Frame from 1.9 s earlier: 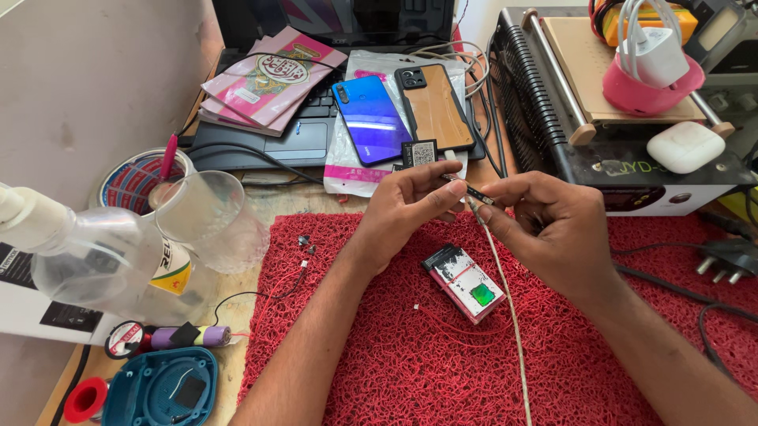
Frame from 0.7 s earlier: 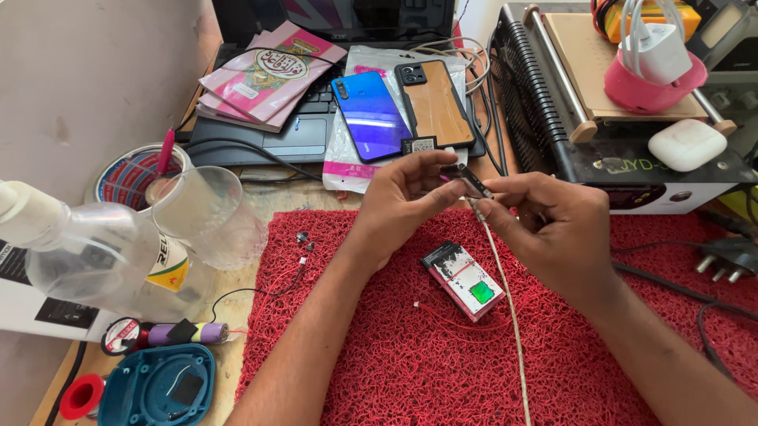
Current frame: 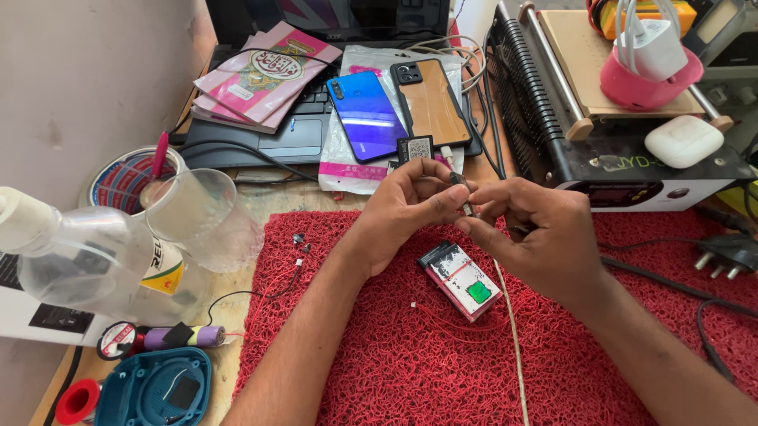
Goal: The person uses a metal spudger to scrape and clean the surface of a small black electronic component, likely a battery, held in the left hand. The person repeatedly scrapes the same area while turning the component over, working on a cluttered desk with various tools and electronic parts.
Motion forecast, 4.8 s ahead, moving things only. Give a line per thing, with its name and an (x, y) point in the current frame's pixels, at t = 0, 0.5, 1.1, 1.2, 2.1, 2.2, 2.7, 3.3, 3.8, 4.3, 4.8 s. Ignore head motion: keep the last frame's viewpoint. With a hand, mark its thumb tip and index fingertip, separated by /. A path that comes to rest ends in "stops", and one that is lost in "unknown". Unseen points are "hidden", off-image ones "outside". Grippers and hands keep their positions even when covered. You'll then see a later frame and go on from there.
small black battery: (461, 193) (432, 185) (433, 198) (432, 200) (428, 199) (428, 199) (437, 197) (432, 204) (433, 203) (436, 205) (438, 212)
thin metal spudger: (497, 218) (495, 206) (489, 213) (488, 213) (485, 217) (486, 217) (487, 206) stops
left hand: (458, 190)/(454, 177) (417, 159)/(436, 162) (427, 179)/(428, 160) (425, 176)/(430, 162) (421, 177)/(439, 172) (420, 177)/(439, 171) (438, 179)/(437, 172) (436, 176)/(437, 182) (437, 175)/(438, 181) (439, 178)/(441, 182) (442, 185)/(441, 195)
right hand: (465, 224)/(471, 194) (477, 210)/(471, 196) (472, 214)/(467, 194) (470, 214)/(468, 195) (468, 218)/(467, 199) (468, 218)/(469, 200) (475, 210)/(471, 195) (471, 215)/(463, 201) (476, 210)/(470, 195) (479, 209)/(472, 193) (475, 215)/(469, 202)

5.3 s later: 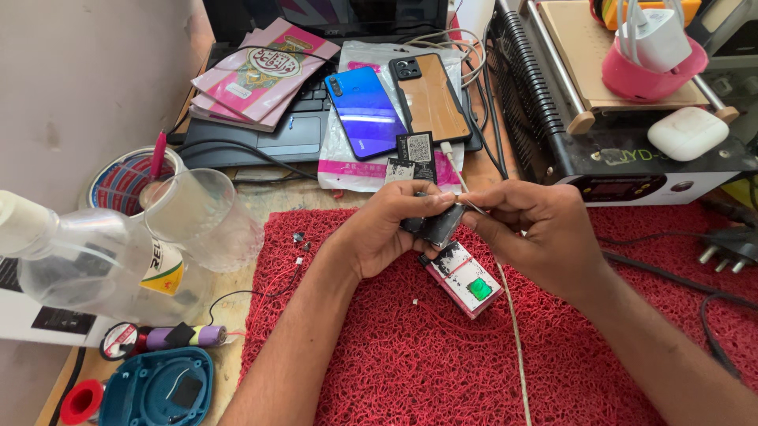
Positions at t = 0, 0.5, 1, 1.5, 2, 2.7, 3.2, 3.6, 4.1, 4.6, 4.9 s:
small black battery: (436, 222) (433, 212) (433, 213) (435, 215) (436, 216) (437, 216) (440, 212) (440, 213) (440, 214) (437, 208) (431, 201)
thin metal spudger: (480, 209) (484, 204) (483, 204) (484, 206) (486, 208) (490, 209) (490, 205) (489, 206) (493, 208) (487, 207) (481, 193)
left hand: (446, 195)/(445, 203) (437, 179)/(439, 190) (438, 183)/(440, 191) (438, 184)/(439, 193) (439, 184)/(438, 193) (443, 187)/(439, 197) (442, 183)/(439, 193) (444, 185)/(443, 193) (444, 182)/(443, 193) (440, 178)/(440, 190) (437, 173)/(434, 181)
right hand: (470, 220)/(462, 199) (472, 213)/(470, 203) (472, 214)/(468, 202) (471, 212)/(467, 204) (474, 215)/(470, 203) (474, 212)/(468, 202) (474, 205)/(480, 196) (477, 210)/(476, 203) (475, 212)/(476, 205) (469, 215)/(468, 204) (474, 203)/(466, 194)

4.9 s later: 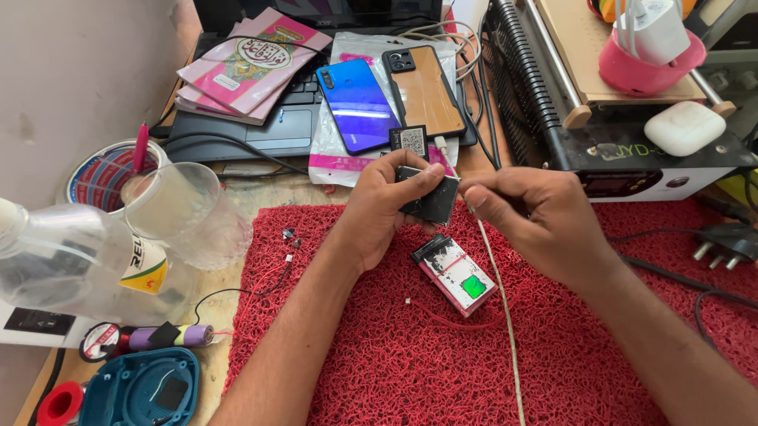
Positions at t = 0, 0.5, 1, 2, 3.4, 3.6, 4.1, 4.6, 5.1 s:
small black battery: (430, 196) (427, 192) (429, 193) (431, 195) (432, 201) (432, 203) (445, 202) (444, 197) (431, 200)
thin metal spudger: (481, 188) (475, 181) (475, 183) (474, 181) (482, 190) (482, 190) (494, 184) (493, 179) (490, 187)
left hand: (436, 167)/(432, 176) (432, 163)/(429, 171) (433, 162)/(430, 170) (435, 164)/(434, 173) (436, 165)/(439, 179) (437, 164)/(440, 182) (460, 187)/(465, 174) (452, 184)/(454, 179) (440, 168)/(445, 186)
right hand: (473, 198)/(466, 189) (478, 195)/(471, 171) (472, 194)/(469, 172) (482, 187)/(467, 177) (472, 195)/(474, 176) (471, 195)/(471, 176) (480, 186)/(481, 173) (482, 181)/(486, 168) (474, 189)/(479, 173)

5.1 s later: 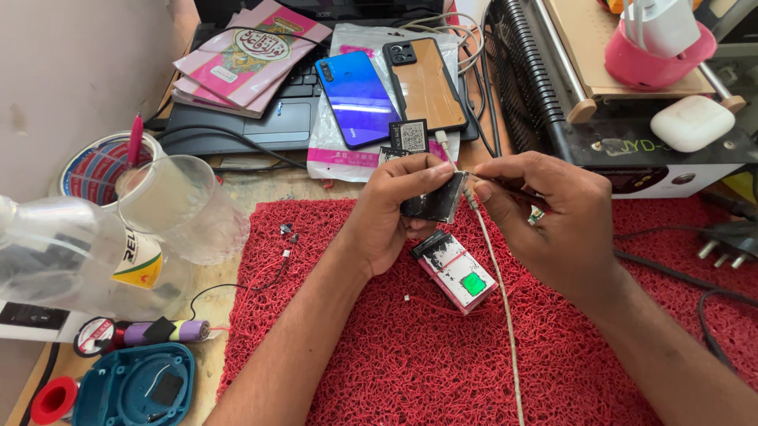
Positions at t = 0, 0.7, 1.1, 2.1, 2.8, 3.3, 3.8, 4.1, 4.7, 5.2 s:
small black battery: (435, 196) (434, 202) (435, 200) (431, 198) (435, 204) (434, 201) (434, 201) (434, 200) (423, 200) (426, 213)
thin metal spudger: (495, 183) (496, 191) (489, 187) (479, 185) (482, 190) (485, 190) (472, 184) (472, 186) (456, 195) (444, 203)
left hand: (444, 164)/(448, 183) (445, 171)/(446, 188) (446, 170)/(447, 187) (440, 167)/(443, 184) (446, 173)/(447, 190) (444, 171)/(447, 187) (444, 169)/(447, 185) (444, 167)/(445, 183) (447, 220)/(432, 179) (430, 223)/(432, 197)
right hand: (478, 185)/(483, 169) (477, 192)/(481, 177) (476, 190)/(478, 179) (479, 195)/(476, 175) (474, 193)/(472, 174) (474, 195)/(473, 174) (478, 185)/(472, 178) (484, 181)/(475, 175) (464, 191)/(454, 193) (454, 203)/(442, 203)

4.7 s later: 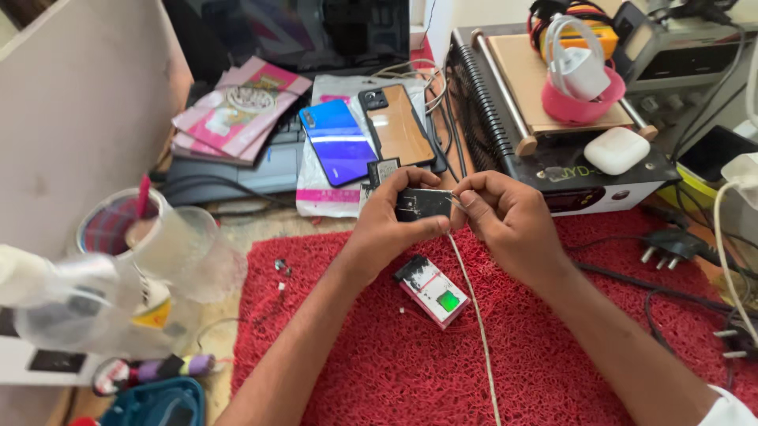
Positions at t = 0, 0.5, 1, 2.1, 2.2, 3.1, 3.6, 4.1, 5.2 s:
small black battery: (424, 205) (425, 218) (458, 177) (454, 176) (453, 177) (457, 183) (454, 183) (456, 182) (454, 191)
thin metal spudger: (457, 201) (444, 208) (497, 169) (489, 172) (488, 172) (485, 181) (486, 183) (486, 181) (486, 189)
left hand: (448, 227)/(433, 184) (430, 228)/(432, 201) (458, 187)/(465, 164) (451, 184)/(461, 185) (451, 182)/(462, 183) (442, 192)/(456, 182) (445, 192)/(458, 181) (445, 188)/(455, 184) (442, 197)/(460, 182)
right hand: (465, 197)/(455, 198) (454, 209)/(442, 207) (497, 183)/(492, 154) (527, 156)/(529, 133) (499, 171)/(495, 154) (497, 184)/(487, 165) (499, 184)/(494, 170) (497, 184)/(490, 168) (495, 195)/(484, 179)

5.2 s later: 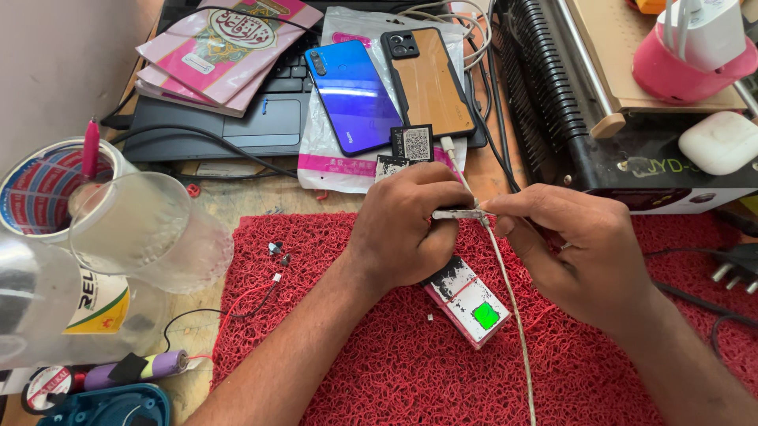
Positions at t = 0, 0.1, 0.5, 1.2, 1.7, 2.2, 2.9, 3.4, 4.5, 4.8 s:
thin metal spudger: (494, 214) (494, 216) (493, 211) (515, 215) (515, 216) (501, 222) (508, 227) (509, 227) (512, 223) (512, 221)
right hand: (504, 221)/(492, 204) (503, 220)/(490, 205) (503, 217)/(490, 195) (493, 215)/(500, 196) (495, 220)/(497, 200) (496, 230)/(491, 207) (487, 229)/(485, 215) (484, 230)/(483, 219) (489, 223)/(487, 214) (488, 221)/(482, 210)

